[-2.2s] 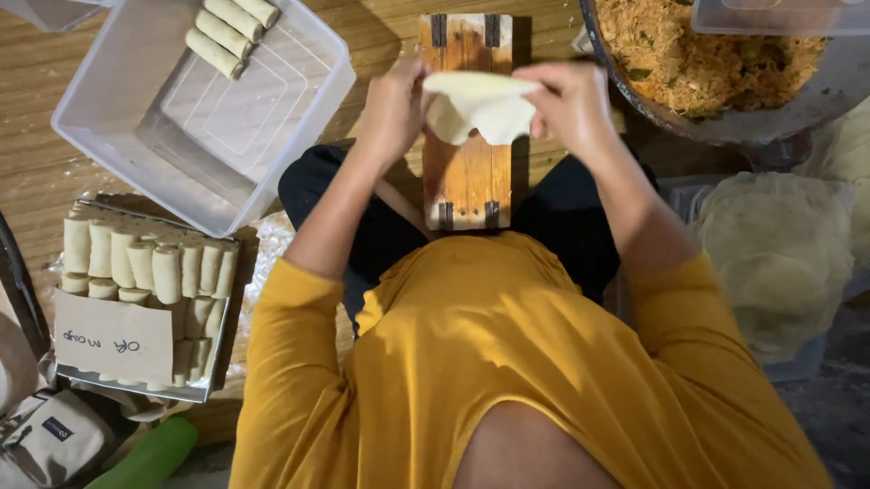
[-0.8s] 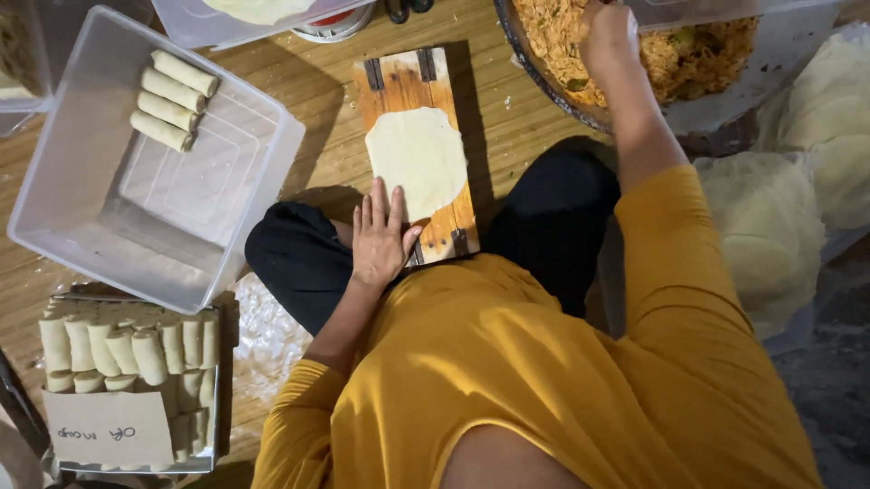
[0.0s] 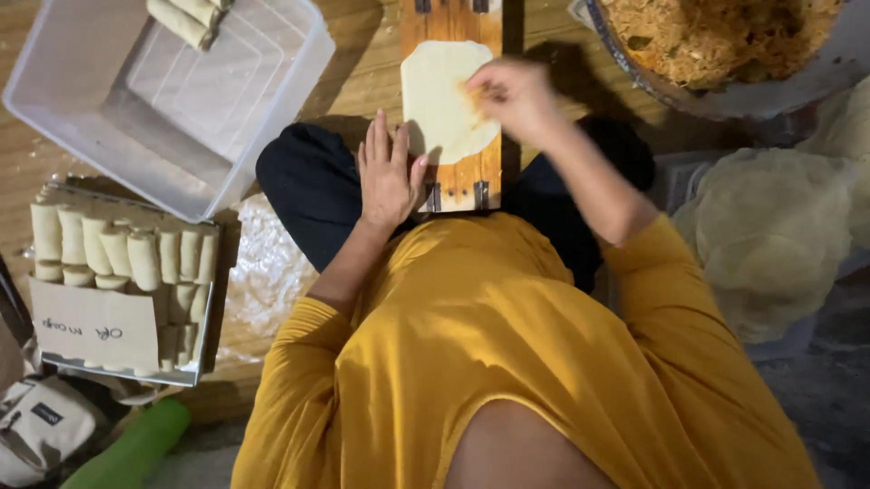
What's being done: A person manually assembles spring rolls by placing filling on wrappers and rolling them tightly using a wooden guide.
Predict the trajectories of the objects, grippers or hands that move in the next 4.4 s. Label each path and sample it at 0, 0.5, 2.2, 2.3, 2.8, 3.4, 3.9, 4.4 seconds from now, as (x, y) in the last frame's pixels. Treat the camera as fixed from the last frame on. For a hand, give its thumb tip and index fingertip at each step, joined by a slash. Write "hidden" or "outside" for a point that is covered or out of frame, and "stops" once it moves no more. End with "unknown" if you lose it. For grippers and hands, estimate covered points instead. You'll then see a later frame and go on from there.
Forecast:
portion of orange shredded filling: (474, 98) (443, 127) (455, 120) (455, 120) (463, 119) (465, 121) (460, 124) (456, 120)
left hand: (425, 157)/(404, 127) (430, 140)/(429, 130) (419, 137)/(419, 129) (415, 140)/(416, 129) (450, 123)/(451, 112) (452, 125)/(454, 120) (447, 141)/(450, 108) (445, 147)/(453, 126)
right hand: (484, 97)/(475, 88) (460, 132)/(458, 137) (594, 10)/(599, 6) (557, 39)/(562, 35) (484, 110)/(482, 110) (739, 3)/outside (473, 135)/(463, 111) (480, 125)/(481, 123)

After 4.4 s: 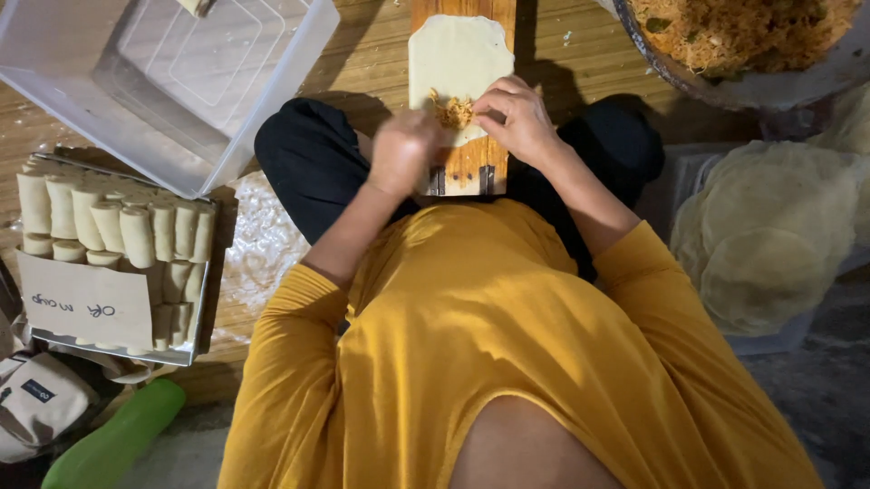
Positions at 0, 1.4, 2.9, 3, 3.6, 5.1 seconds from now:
spring roll wrapper / roll: (461, 76) (456, 67) (442, 66) (441, 64) (447, 66) (433, 70)
left hand: (440, 138)/(448, 117) (429, 100)/(429, 85) (467, 134)/(468, 88) (463, 143)/(470, 84) (477, 129)/(461, 91) (446, 122)/(445, 110)
right hand: (477, 118)/(478, 116) (480, 96)/(483, 77) (467, 164)/(496, 127) (465, 169)/(497, 128) (514, 149)/(523, 115) (450, 62)/(451, 34)

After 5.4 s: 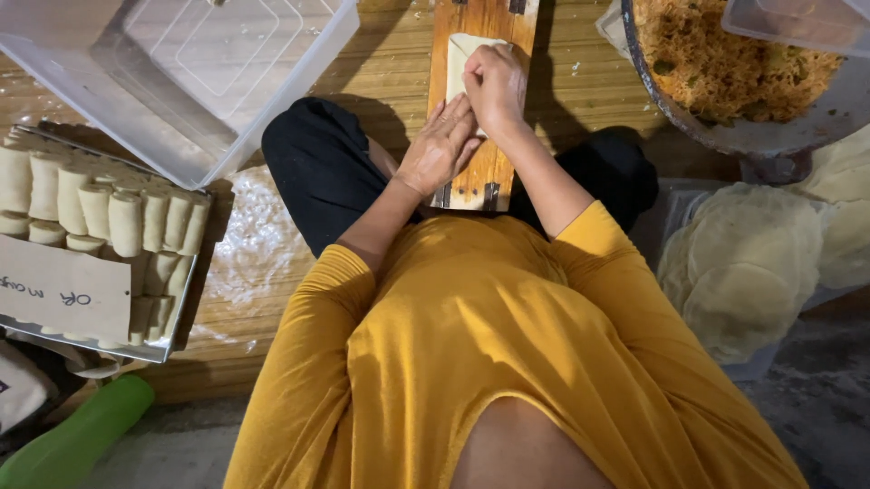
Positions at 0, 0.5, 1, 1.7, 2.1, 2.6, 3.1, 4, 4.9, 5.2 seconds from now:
spring roll wrapper / roll: (462, 79) (485, 86) (497, 84) (502, 80) (499, 71) (492, 74) (493, 70) (496, 45) (499, 21) (492, 52)
left hand: (477, 140)/(475, 106) (471, 85)/(472, 79) (489, 66)/(482, 63) (495, 51)/(498, 44) (470, 60)/(484, 48) (477, 123)/(479, 109) (462, 84)/(475, 71) (478, 51)/(492, 30) (478, 55)/(488, 5) (474, 45)/(469, 45)
right hand: (475, 73)/(474, 77) (512, 122)/(512, 118) (512, 126)/(512, 121) (504, 129)/(506, 129) (513, 128)/(516, 112) (495, 132)/(501, 120) (517, 87)/(505, 79) (512, 52)/(505, 50) (498, 65)/(504, 11) (500, 58)/(501, 48)

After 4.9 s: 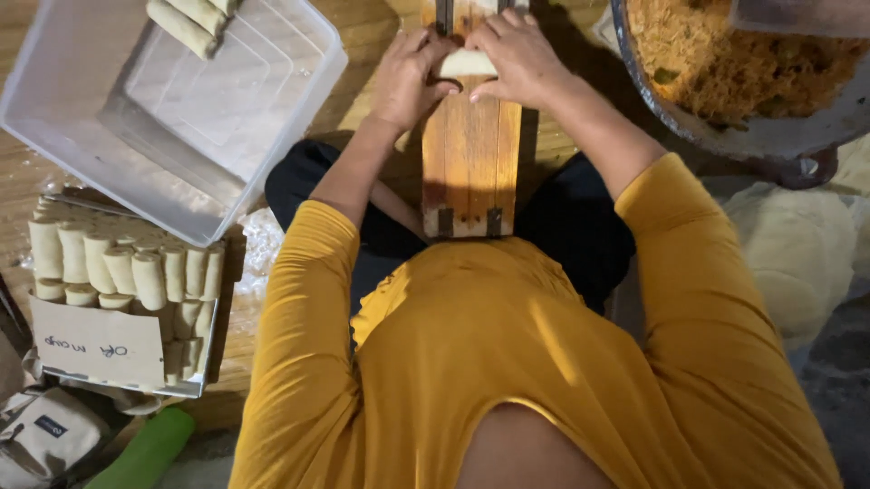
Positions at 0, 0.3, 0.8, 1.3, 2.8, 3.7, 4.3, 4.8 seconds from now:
spring roll wrapper / roll: (466, 62) (462, 95) (451, 134) (441, 143) (387, 152) (142, 1) (160, 38) (160, 38)
left hand: (452, 93)/(455, 47) (445, 86)/(441, 85) (417, 130)/(400, 85) (437, 163)/(427, 110) (363, 173)/(358, 166) outside/(95, 1) outside outside
right hand: (474, 99)/(475, 47) (474, 94)/(473, 85) (443, 159)/(472, 94) (442, 165)/(435, 129) (374, 190)/(375, 168) (363, 157)/(358, 138) outside outside

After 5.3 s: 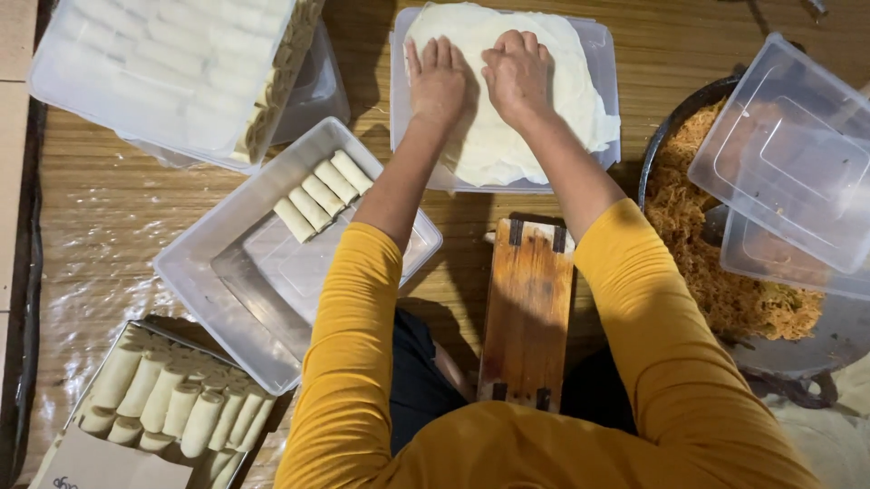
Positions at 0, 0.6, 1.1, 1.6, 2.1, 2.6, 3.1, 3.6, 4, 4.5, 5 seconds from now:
round spring roll wrapper: (478, 75) (487, 86) (490, 220) (533, 397) (555, 433) (549, 393) (575, 388) (555, 304) (528, 337) (533, 355) (545, 348)
left hand: (469, 74)/(449, 44) (471, 93)/(479, 85) (471, 241)/(472, 233) (508, 390)/(508, 379) (576, 411)/(567, 408) (533, 389)/(527, 373) (523, 355)/(530, 341) (509, 291)/(529, 271) (492, 359)/(510, 334) (502, 394)/(510, 358) (494, 311)/(484, 313)
right hand: (488, 70)/(488, 63) (513, 96)/(494, 40) (520, 225)/(511, 217) (570, 344)/(541, 365) (590, 350)/(577, 353) (572, 411)/(581, 392) (601, 380)/(601, 367) (586, 310)/(582, 303) (556, 377)/(551, 361) (548, 403)/(549, 376) (688, 265)/(702, 273)

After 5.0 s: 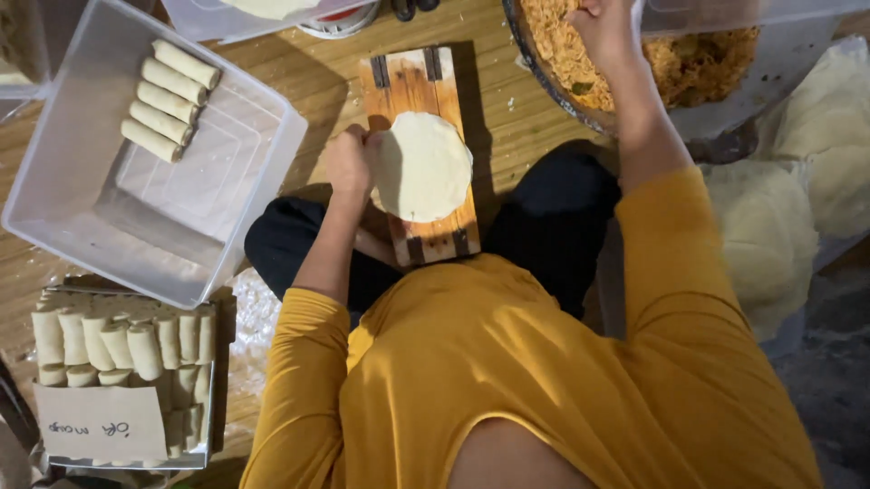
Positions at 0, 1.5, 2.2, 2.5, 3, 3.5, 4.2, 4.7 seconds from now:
left hand: (373, 139)/(365, 146) (358, 168)/(359, 168) (394, 187)/(393, 171) (413, 189)/(412, 170) (435, 178)/(439, 167) (405, 192)/(406, 181) (388, 182)/(392, 174) (415, 188)/(411, 182)
right hand: (573, 13)/(589, 17) (562, 30)/(570, 13) (444, 167)/(427, 148) (446, 180)/(438, 176) (480, 154)/(474, 154) (485, 163)/(478, 157) (447, 174)/(448, 182) (437, 183)/(426, 171)

